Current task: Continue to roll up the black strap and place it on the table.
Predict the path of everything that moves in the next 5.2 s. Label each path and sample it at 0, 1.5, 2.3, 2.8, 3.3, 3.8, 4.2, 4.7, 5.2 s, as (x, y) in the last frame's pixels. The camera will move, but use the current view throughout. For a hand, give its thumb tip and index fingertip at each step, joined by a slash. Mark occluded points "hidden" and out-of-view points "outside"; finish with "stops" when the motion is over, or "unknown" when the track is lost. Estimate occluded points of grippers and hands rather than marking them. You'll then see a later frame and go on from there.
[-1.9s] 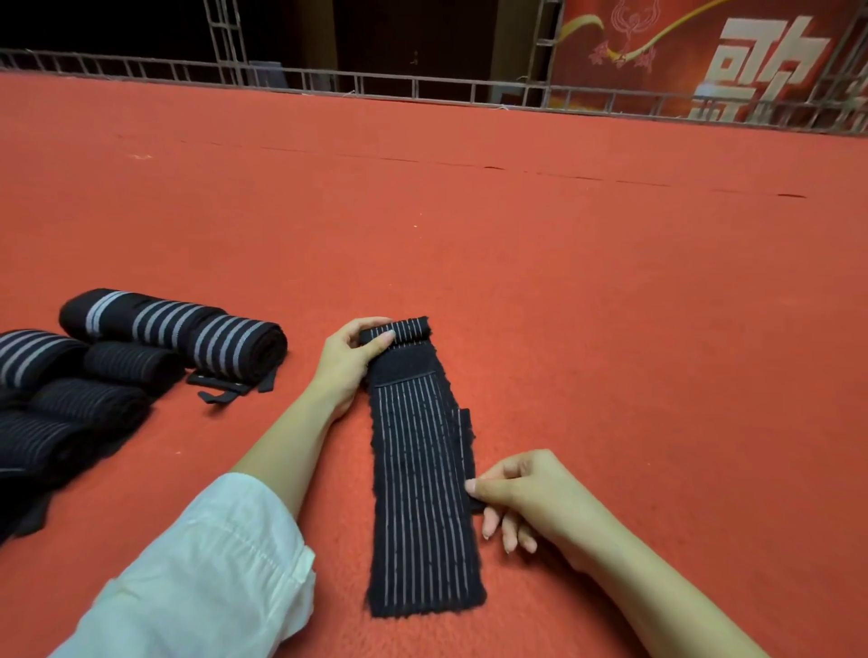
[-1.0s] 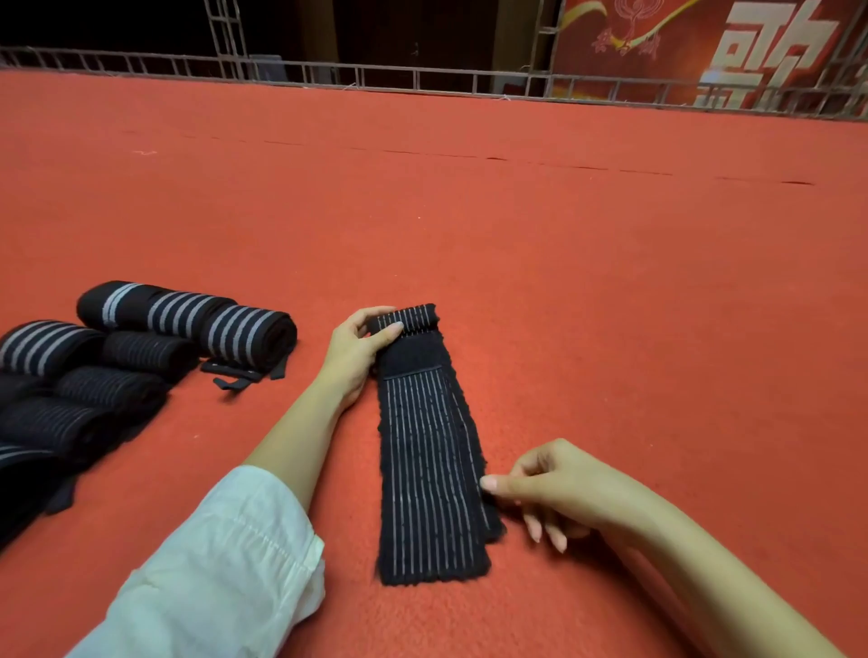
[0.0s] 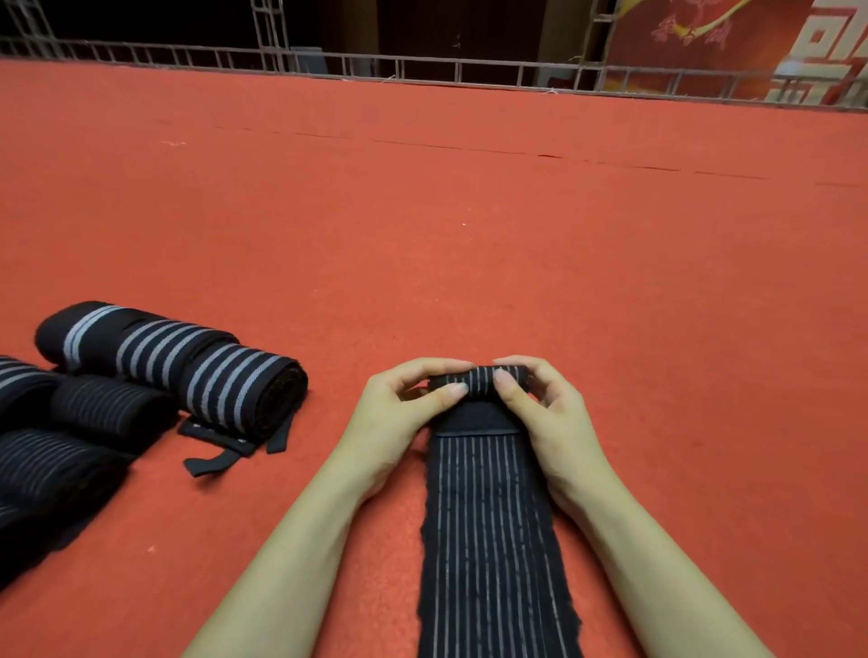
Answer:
black strap with thin pinstripes: (488, 502) (479, 502) (477, 483) (475, 482) (478, 461) (474, 454) (472, 453) (460, 424) (478, 414)
left hand: (463, 386)/(472, 367) (477, 383)/(475, 357) (484, 375)/(475, 361) (475, 373)/(481, 371) (455, 361)/(462, 351) (472, 371)/(476, 346) (479, 380)/(474, 349) (456, 365)/(445, 340) (475, 371)/(476, 352)
right hand: (491, 375)/(489, 370) (487, 380)/(485, 362) (495, 378)/(490, 375) (486, 384)/(494, 372) (461, 448)/(468, 395) (493, 375)/(477, 383) (452, 441)/(484, 365) (458, 402)/(458, 380) (494, 375)/(481, 366)

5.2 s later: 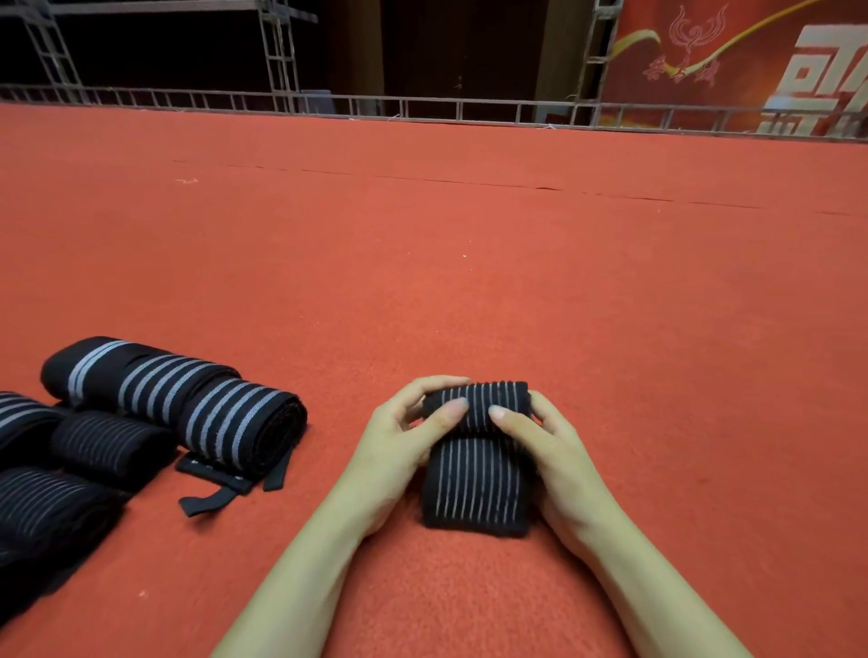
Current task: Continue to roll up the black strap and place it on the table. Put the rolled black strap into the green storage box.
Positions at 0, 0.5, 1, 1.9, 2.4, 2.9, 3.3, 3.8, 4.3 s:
black strap with thin pinstripes: (476, 450) (488, 423) (484, 425) (190, 489) (198, 495) (216, 517) (202, 529) (240, 547) (301, 558)
rolled black strap with wide gray stripes: (244, 426) (244, 426) (244, 426) (244, 426) (244, 426) (235, 423) (256, 438) (394, 505) (400, 552)
left hand: (472, 406)/(474, 386) (480, 433)/(472, 395) (467, 440)/(457, 393) (167, 503)/(204, 432) (183, 492)/(222, 409) (187, 544)/(244, 464) (179, 526)/(219, 483) (279, 564)/(275, 484) (317, 587)/(341, 499)
right hand: (492, 410)/(480, 400) (506, 401)/(496, 380) (509, 435)/(502, 398) (197, 517)/(213, 468) (247, 404)/(240, 391) (206, 435)/(256, 384) (223, 457)/(281, 403) (350, 540)/(407, 436) (375, 601)/(411, 497)

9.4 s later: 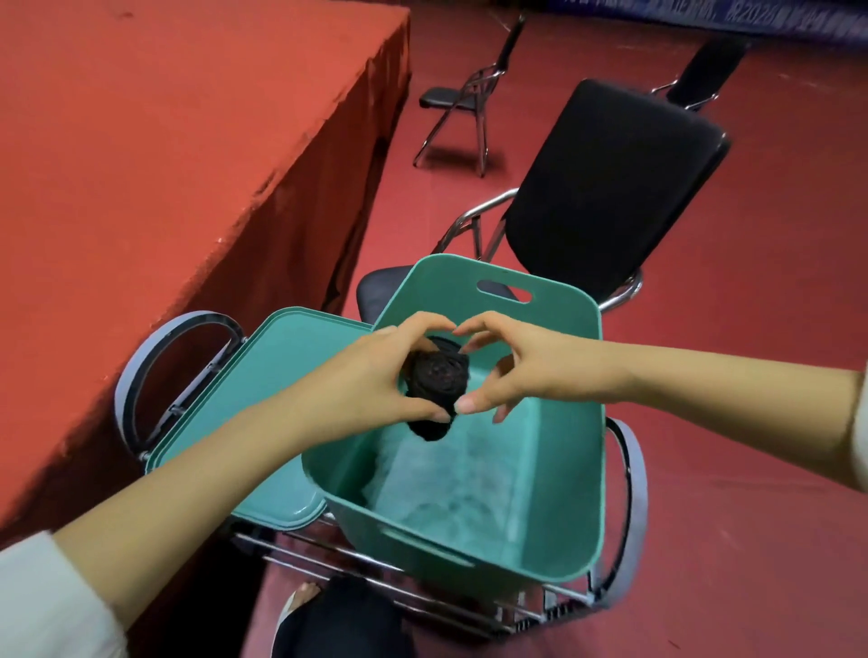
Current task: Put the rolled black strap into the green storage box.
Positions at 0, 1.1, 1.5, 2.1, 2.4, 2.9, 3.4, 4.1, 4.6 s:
black strap with thin pinstripes: (435, 389) (479, 378) (479, 376) (479, 374) (481, 380) (481, 380) hidden hidden hidden
left hand: (452, 417)/(460, 328) (380, 385)/(387, 358) (391, 384)/(400, 360) (400, 379)/(402, 348) (396, 379)/(400, 352) (305, 399)/(304, 322) unknown
right hand: (455, 403)/(448, 334) (480, 379)/(486, 353) (479, 375)/(484, 351) (476, 379)/(489, 338) (487, 351)/(498, 318) (420, 387)/(405, 308) unknown

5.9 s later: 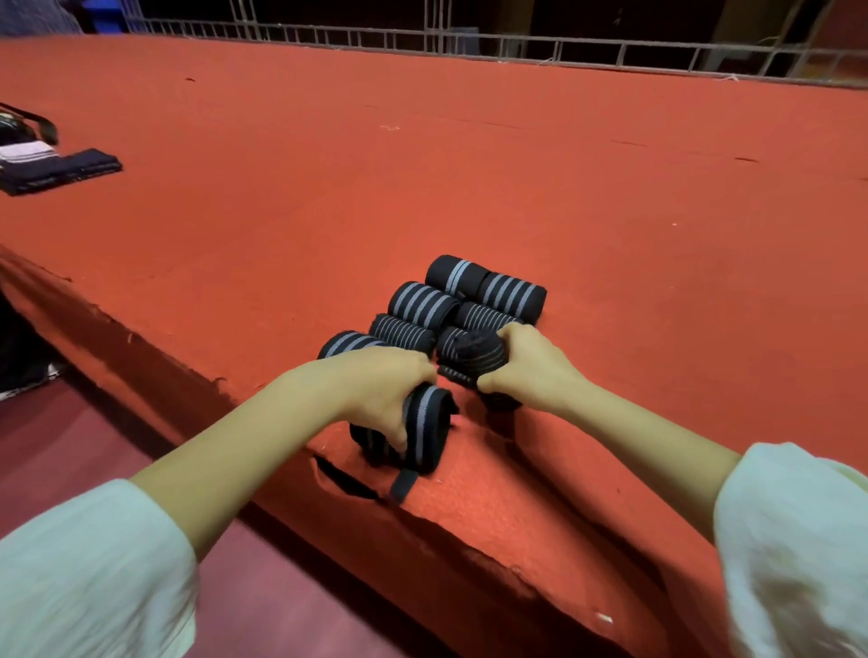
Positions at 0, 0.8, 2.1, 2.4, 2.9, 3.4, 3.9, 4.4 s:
large rolled black strap with wide gray stripes: (411, 426) (506, 436) (580, 435) outside hidden hidden hidden hidden
small rolled black strap with thin pinstripes: (475, 357) (552, 405) (675, 426) outside hidden hidden hidden hidden
left hand: (413, 444)/(431, 388) (500, 469)/(483, 379) (556, 455)/(561, 389) (857, 503)/(853, 401) unknown
right hand: (475, 385)/(492, 363) (531, 433)/(550, 395) (657, 441)/(666, 403) outside unknown

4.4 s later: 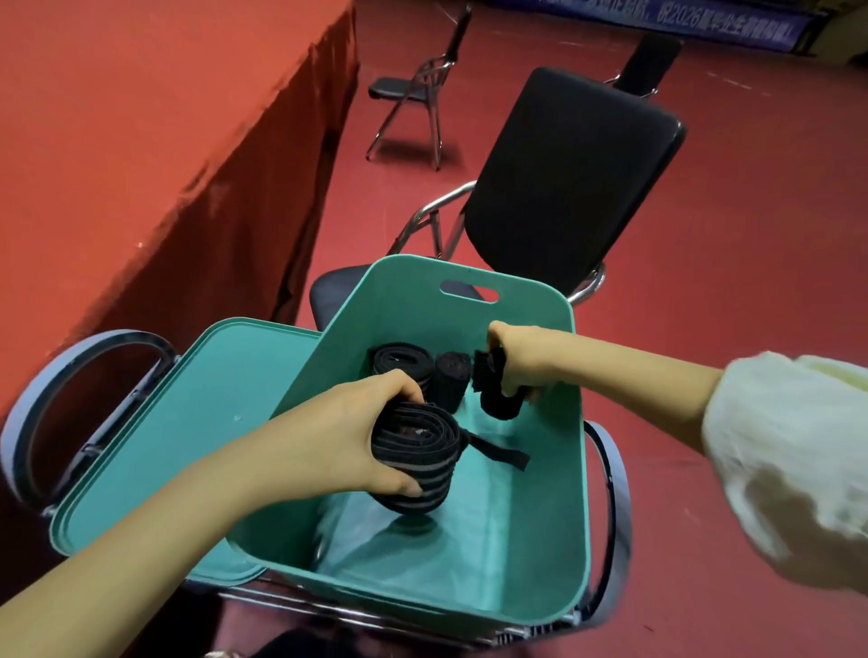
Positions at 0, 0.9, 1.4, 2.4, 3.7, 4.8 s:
large rolled black strap with wide gray stripes: (415, 454) (427, 427) (417, 442) (439, 418) (383, 423) (379, 412)
small rolled black strap with thin pinstripes: (499, 381) (491, 374) (483, 384) hidden (464, 377) (464, 377)
left hand: (423, 491)/(427, 413) (439, 463)/(438, 389) (428, 479)/(426, 406) (437, 461)/(444, 326) (337, 433)/(352, 369) (348, 426)/(357, 359)
right hand: (512, 384)/(498, 354) (504, 384)/(487, 354) (493, 383)/(480, 350) (451, 461)/(454, 392) (388, 451)/(374, 375) (383, 448)/(364, 357)

